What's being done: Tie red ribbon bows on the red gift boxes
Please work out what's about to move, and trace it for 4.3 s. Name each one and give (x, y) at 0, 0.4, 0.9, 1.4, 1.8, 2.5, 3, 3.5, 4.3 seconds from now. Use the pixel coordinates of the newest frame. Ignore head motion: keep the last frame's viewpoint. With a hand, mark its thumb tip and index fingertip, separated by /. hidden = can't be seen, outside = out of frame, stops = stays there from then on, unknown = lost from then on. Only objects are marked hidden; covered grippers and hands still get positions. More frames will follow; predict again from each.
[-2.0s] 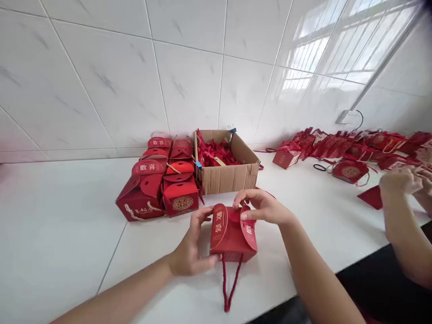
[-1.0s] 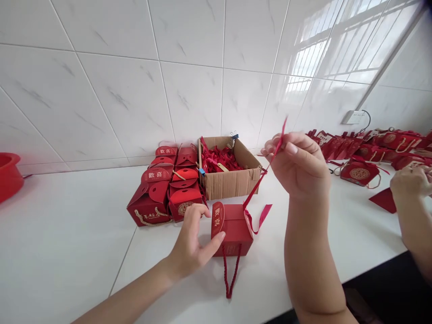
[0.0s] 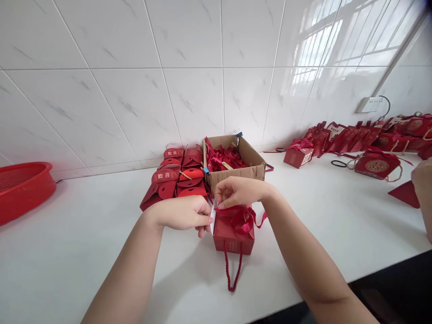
red gift box with red cord handle: (234, 231) (233, 231) (233, 230) (235, 228) (235, 228) (235, 228) (235, 228) (230, 231) (226, 223)
red satin ribbon: (243, 220) (243, 218) (244, 218) (219, 206) (220, 207) (228, 203) (228, 205) (224, 208) (218, 201)
left hand: (215, 223)/(207, 235) (214, 222)/(206, 235) (214, 214)/(208, 220) (178, 166)/(177, 175) (159, 154)/(165, 160) (178, 183)/(172, 171) (171, 177)/(164, 165) (154, 158)/(151, 153) (168, 129)/(155, 128)
right hand: (220, 208)/(222, 206) (217, 209)/(220, 205) (216, 210)/(218, 205) (273, 197)/(277, 214) (266, 221)/(265, 228) (291, 212)/(295, 211) (308, 209)/(313, 202) (318, 173)/(319, 177) (268, 132)/(261, 138)

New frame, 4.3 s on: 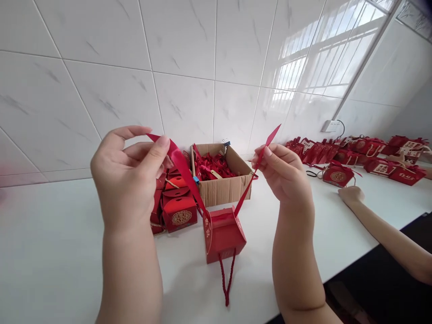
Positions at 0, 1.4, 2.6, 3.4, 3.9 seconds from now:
red satin ribbon: (219, 214) (233, 213) (233, 216) (242, 194) (236, 196)
left hand: (171, 140)/(156, 138) (218, 126)/(208, 138) (232, 131)/(223, 134) (246, 162)/(233, 152) (236, 181)/(213, 154)
right hand: (265, 149)/(258, 154) (269, 143)/(266, 145) (267, 143)/(262, 144) (243, 152)/(229, 166) (230, 168)/(227, 189)

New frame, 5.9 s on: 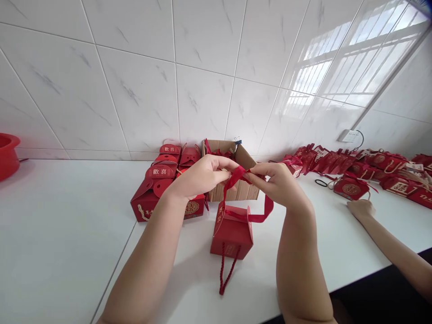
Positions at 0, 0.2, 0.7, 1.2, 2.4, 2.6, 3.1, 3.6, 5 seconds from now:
red satin ribbon: (238, 177) (239, 175) (238, 172) (240, 187) (235, 209) (234, 207) (235, 211) (235, 216) (236, 215)
left hand: (236, 174)/(248, 175) (240, 177)/(249, 170) (229, 166)/(238, 167) (200, 167)/(205, 162) (162, 206)/(166, 200) (160, 206)/(162, 203) (158, 208)/(158, 201) (154, 208)/(155, 202) (229, 220)/(227, 206)
right hand: (246, 174)/(253, 189) (248, 173)/(250, 185) (253, 168)/(255, 184) (284, 190)/(278, 197) (291, 237)/(286, 248) (295, 238)/(288, 246) (303, 240)/(297, 247) (311, 242)/(307, 246) (240, 229)/(236, 204)

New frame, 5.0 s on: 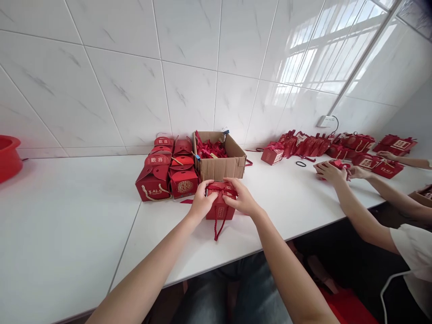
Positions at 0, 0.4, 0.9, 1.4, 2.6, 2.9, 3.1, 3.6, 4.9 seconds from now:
red satin ribbon: (221, 188) (223, 188) (222, 190) (223, 190) (223, 191) (224, 192) (225, 191) (228, 194) (234, 184)
left hand: (216, 192)/(215, 182) (210, 182)/(208, 184) (212, 189)/(209, 196) (211, 188)/(213, 190) (213, 186)/(216, 189) (211, 185)/(213, 188) (211, 187)/(213, 191) (212, 186)/(211, 195) (231, 180)/(230, 183)
right hand: (225, 197)/(221, 180) (238, 184)/(236, 181) (234, 191)/(242, 201) (235, 190)/(243, 199) (229, 191)/(235, 197) (231, 191)/(238, 197) (233, 191)/(239, 196) (236, 196)/(243, 203) (237, 182)/(234, 178)

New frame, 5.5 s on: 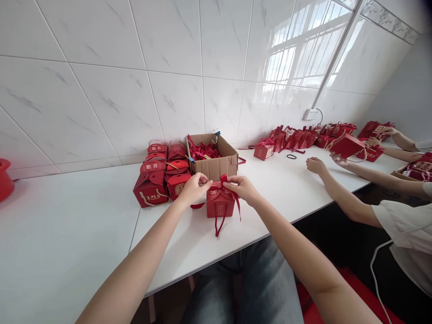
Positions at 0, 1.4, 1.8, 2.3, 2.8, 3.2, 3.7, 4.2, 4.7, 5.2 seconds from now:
red gift box with red cord handle: (221, 200) (220, 202) (219, 203) (219, 200) (217, 203) (214, 206) (217, 209) stops
red satin ribbon: (223, 184) (219, 184) (218, 185) (219, 184) (218, 184) (219, 188) (221, 193) (220, 194) (219, 197) (218, 200)
left hand: (214, 181)/(210, 183) (217, 184)/(215, 185) (218, 187)/(216, 184) (218, 186)/(216, 183) (215, 185)/(214, 181) (220, 192)/(218, 192) (217, 194)/(216, 195) (216, 193)/(217, 193) (213, 193)/(216, 192) (210, 192)/(216, 192)
right hand: (222, 183)/(221, 184) (220, 184)/(221, 188) (220, 186)/(219, 184) (222, 187)/(219, 187) (218, 186)/(218, 194) (217, 189)/(216, 197) (230, 192)/(226, 191) (227, 189)/(221, 183) (227, 192)/(212, 191) (228, 198)/(214, 201)

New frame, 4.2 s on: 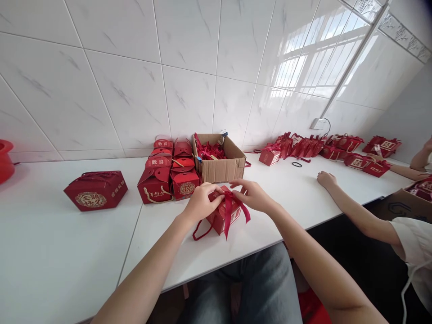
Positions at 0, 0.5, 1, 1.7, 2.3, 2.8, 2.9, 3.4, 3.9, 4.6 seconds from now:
left hand: (223, 196)/(224, 195) (220, 195)/(223, 195) (218, 194)/(223, 194) (218, 197)/(222, 197) (224, 196)/(224, 199) (226, 192)/(224, 200) (225, 192)/(224, 200) (225, 194)/(218, 200) (224, 192)/(222, 201) (227, 195)/(218, 201)
right hand: (236, 192)/(229, 186) (235, 195)/(220, 193) (235, 202)/(221, 203) (238, 198)/(224, 185) (233, 191)/(228, 185) (232, 195)/(226, 186) (232, 198)/(226, 188) (224, 194)/(229, 194) (221, 195)/(230, 195) (222, 205)/(231, 196)

